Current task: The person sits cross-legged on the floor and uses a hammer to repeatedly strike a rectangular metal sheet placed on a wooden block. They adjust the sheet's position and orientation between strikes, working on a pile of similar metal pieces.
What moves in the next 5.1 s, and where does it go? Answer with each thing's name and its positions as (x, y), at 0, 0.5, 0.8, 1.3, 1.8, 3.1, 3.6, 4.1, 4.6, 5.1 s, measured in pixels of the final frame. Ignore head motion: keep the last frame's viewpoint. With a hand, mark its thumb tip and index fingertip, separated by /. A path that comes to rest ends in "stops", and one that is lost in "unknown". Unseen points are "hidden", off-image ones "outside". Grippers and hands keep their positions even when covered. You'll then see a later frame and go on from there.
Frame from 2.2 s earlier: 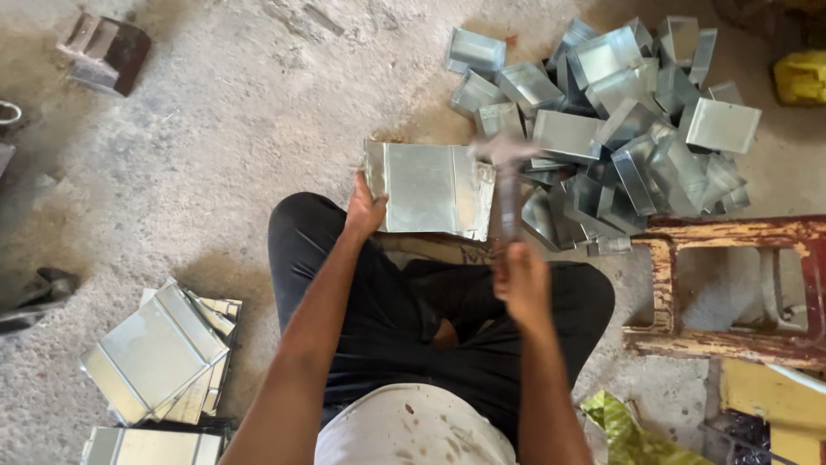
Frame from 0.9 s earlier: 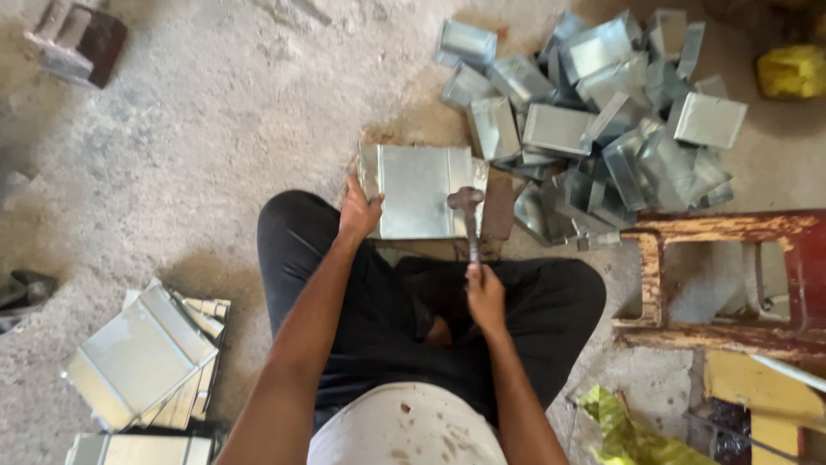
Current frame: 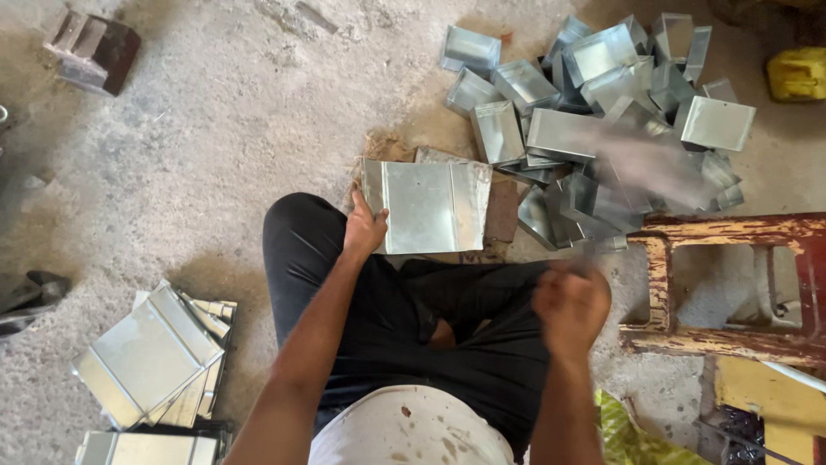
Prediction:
claw hammer: (617, 207) (473, 229) (759, 366) (530, 196) (468, 230) (532, 239) (758, 372) (620, 185) (485, 221) (633, 281)
flat ridged metal sheet: (421, 207) (418, 202) (425, 204) (419, 206) (419, 204) (424, 210) (425, 215) (424, 221) (420, 223) (426, 214)
left hand: (385, 211)/(354, 186) (384, 207)/(355, 183) (388, 208)/(362, 187) (383, 210)/(355, 189) (384, 210)/(359, 193) (387, 216)/(361, 197) (390, 220)/(365, 204) (387, 224)/(360, 203) (387, 227)/(358, 205) (389, 221)/(357, 199)
right hand: (577, 273)/(559, 270) (480, 270)/(473, 278) (697, 378)/(651, 319) (527, 255)/(511, 267) (483, 268)/(478, 280) (495, 268)/(492, 276) (707, 371)/(675, 316) (590, 244)/(572, 247) (489, 254)/(476, 272) (562, 285)/(551, 271)

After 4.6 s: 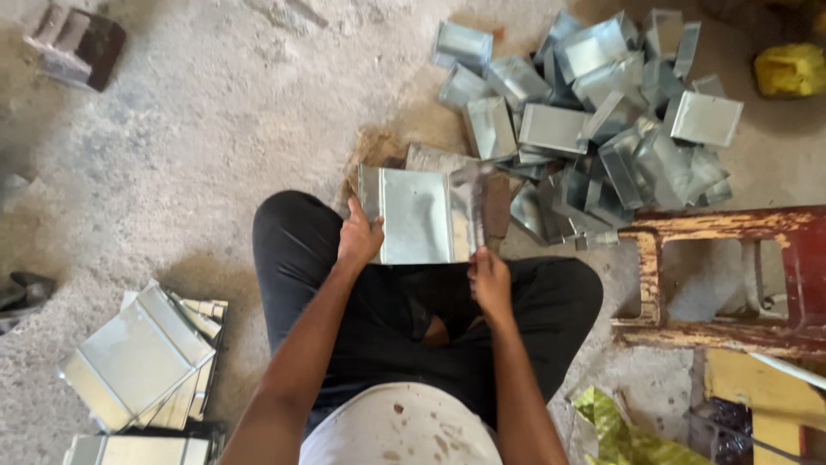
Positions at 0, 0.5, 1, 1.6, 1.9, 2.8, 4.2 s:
claw hammer: (479, 213) (624, 273) (763, 327) (673, 185) (651, 302) (487, 186) (510, 242)
flat ridged metal sheet: (414, 216) (420, 207) (422, 213) (421, 213) (419, 212) (420, 215) (421, 165)
left hand: (381, 219)/(352, 197) (383, 214)/(351, 190) (387, 217)/(363, 199) (386, 219)/(359, 201) (385, 219)/(359, 202) (385, 217)/(359, 198) (438, 254)/(449, 213)
right hand: (483, 247)/(470, 264) (554, 278)/(544, 264) (724, 332)/(674, 283) (609, 255)/(580, 244) (559, 280)/(552, 260) (477, 212)/(476, 224) (515, 261)/(496, 273)

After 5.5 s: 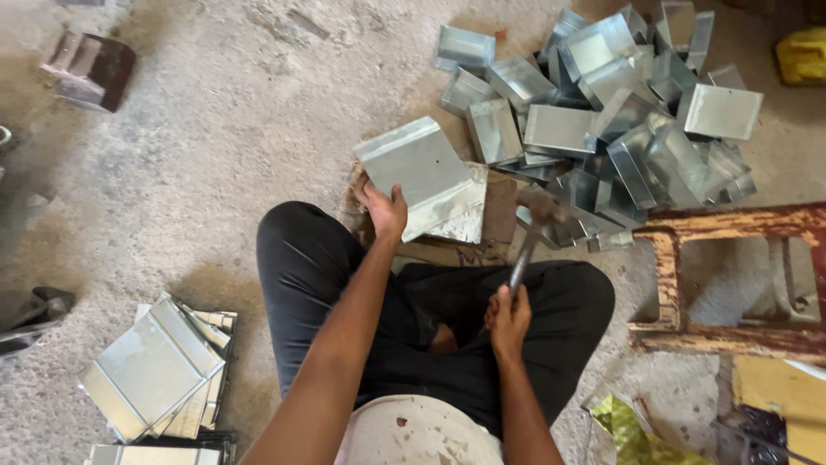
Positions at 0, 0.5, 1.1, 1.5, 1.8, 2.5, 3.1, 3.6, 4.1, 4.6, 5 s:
claw hammer: (525, 249) (472, 219) (478, 233) (485, 249) (485, 242) (530, 147) (513, 150) (464, 209) (566, 238) (732, 294) (499, 198)
flat ridged metal sheet: (416, 176) (408, 192) (415, 215) (416, 198) (416, 204) (411, 199) (412, 194) (409, 200) (413, 197) (403, 188) (407, 196)
left hand: (398, 189)/(371, 177) (400, 211)/(363, 195) (391, 197)/(361, 164) (392, 200)/(355, 187) (398, 198)/(353, 193) (392, 194)/(346, 187) (391, 194)/(346, 180) (391, 197)/(345, 188) (392, 196)/(346, 184) (388, 194)/(348, 177) (385, 191)/(345, 180)
right hand: (502, 282)/(498, 292) (473, 228)/(469, 237) (480, 246)/(476, 253) (487, 260)/(478, 275) (485, 254)/(475, 269) (525, 175)/(519, 194) (518, 197)/(512, 223) (482, 226)/(482, 242) (527, 249)/(506, 244) (659, 318)/(612, 276) (505, 237)/(490, 259)

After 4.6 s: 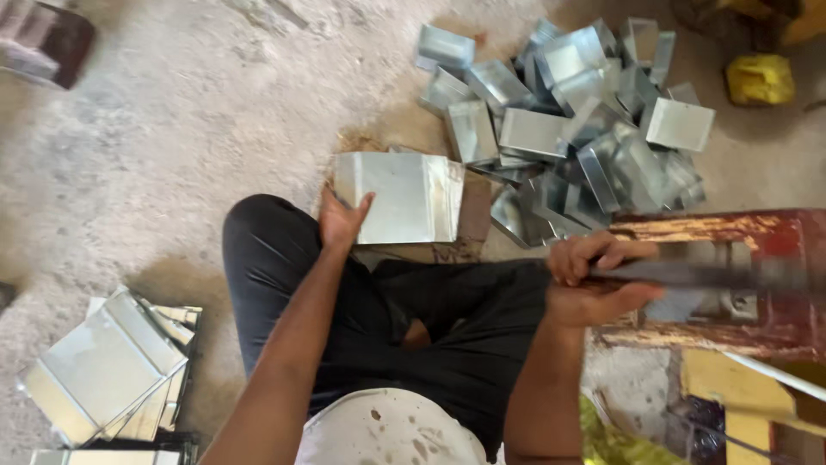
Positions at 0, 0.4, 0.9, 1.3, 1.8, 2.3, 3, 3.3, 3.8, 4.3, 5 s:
claw hammer: (710, 275) (487, 202) (481, 234) (695, 282) (548, 192) (457, 243) (472, 245) (632, 287) (518, 258) (457, 266) (497, 235)
flat ridged metal sheet: (392, 198) (396, 205) (401, 202) (402, 202) (399, 201) (397, 198) (395, 201) (403, 203) (408, 214) (406, 208) (392, 191)
left hand: (378, 203)/(337, 188) (375, 200)/(334, 192) (379, 203)/(339, 199) (380, 200)/(341, 198) (377, 199)/(339, 196) (376, 196)/(341, 196) (372, 196)/(339, 197) (373, 201)/(339, 197) (381, 205)/(346, 197) (378, 202)/(348, 201) (364, 194)/(336, 195)
right hand: (647, 301)/(600, 266) (495, 239)/(482, 261) (471, 262)/(472, 269) (641, 310)/(585, 283) (543, 257)/(521, 281) (472, 280)/(467, 295) (482, 288)/(470, 304) (583, 329)/(552, 313) (514, 307)/(495, 309) (460, 283)/(460, 292) (490, 271)/(481, 284)

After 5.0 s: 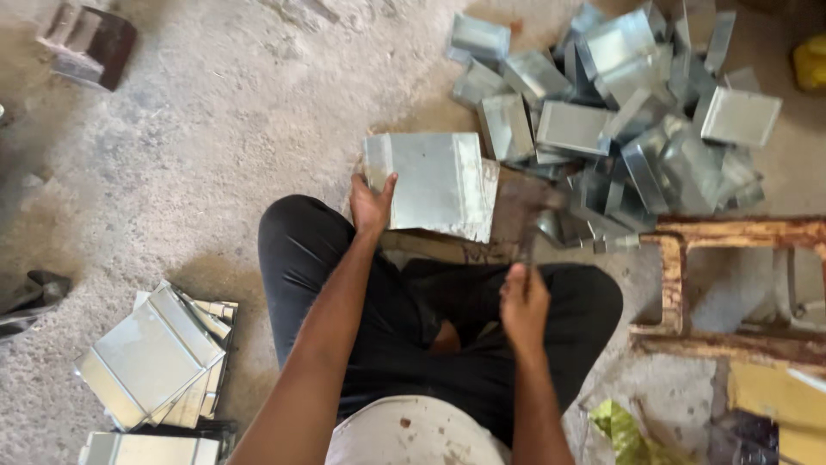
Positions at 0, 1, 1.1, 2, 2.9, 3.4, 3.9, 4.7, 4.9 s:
claw hammer: (529, 235) (504, 233) (540, 228) (515, 214) (526, 217) (493, 196) (504, 179) (481, 206) (516, 181)
flat ridged metal sheet: (423, 181) (427, 201) (428, 193) (427, 189) (428, 196) (432, 203) (434, 202) (432, 200) (429, 176)
left hand: (395, 182)/(367, 181) (407, 194)/(369, 184) (407, 195)/(369, 184) (406, 192)/(366, 185) (409, 195)/(369, 183) (414, 200)/(367, 188) (412, 198)/(370, 189) (411, 198)/(371, 196) (409, 176)/(364, 170)
right hand: (518, 270)/(508, 283) (505, 260)/(494, 277) (532, 269)/(515, 284) (514, 254)/(504, 269) (515, 245)/(502, 252) (502, 214)/(498, 219) (503, 203)/(499, 212) (492, 221)/(491, 230) (510, 212)/(505, 216)

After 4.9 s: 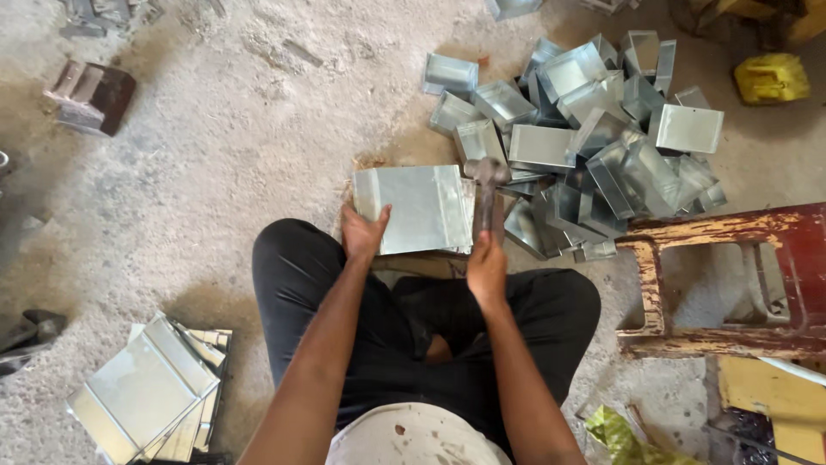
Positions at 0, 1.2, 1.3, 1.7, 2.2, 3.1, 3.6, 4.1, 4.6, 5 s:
claw hammer: (487, 207) (488, 249) (476, 249) (482, 227) (496, 219) (499, 282) (494, 282) (496, 277) (509, 255) (452, 244)
flat ridged metal sheet: (409, 209) (400, 206) (397, 206) (405, 221) (412, 227) (422, 220) (410, 222) (416, 225) (415, 236) (418, 245)
left hand: (390, 210)/(348, 208) (380, 209)/(345, 211) (380, 208)/(343, 210) (385, 217)/(349, 217) (392, 224)/(355, 217) (380, 252)/(365, 250) (376, 221)/(362, 221) (407, 273)/(394, 276) (384, 235)/(358, 217) (391, 239)/(356, 226)
right hand: (484, 235)/(481, 241) (486, 279)/(480, 289) (482, 266)/(482, 276) (486, 246)/(483, 262) (491, 245)/(485, 257) (496, 291)/(487, 307) (487, 291)/(483, 306) (494, 286)/(484, 302) (503, 278)/(488, 280) (455, 265)/(456, 280)

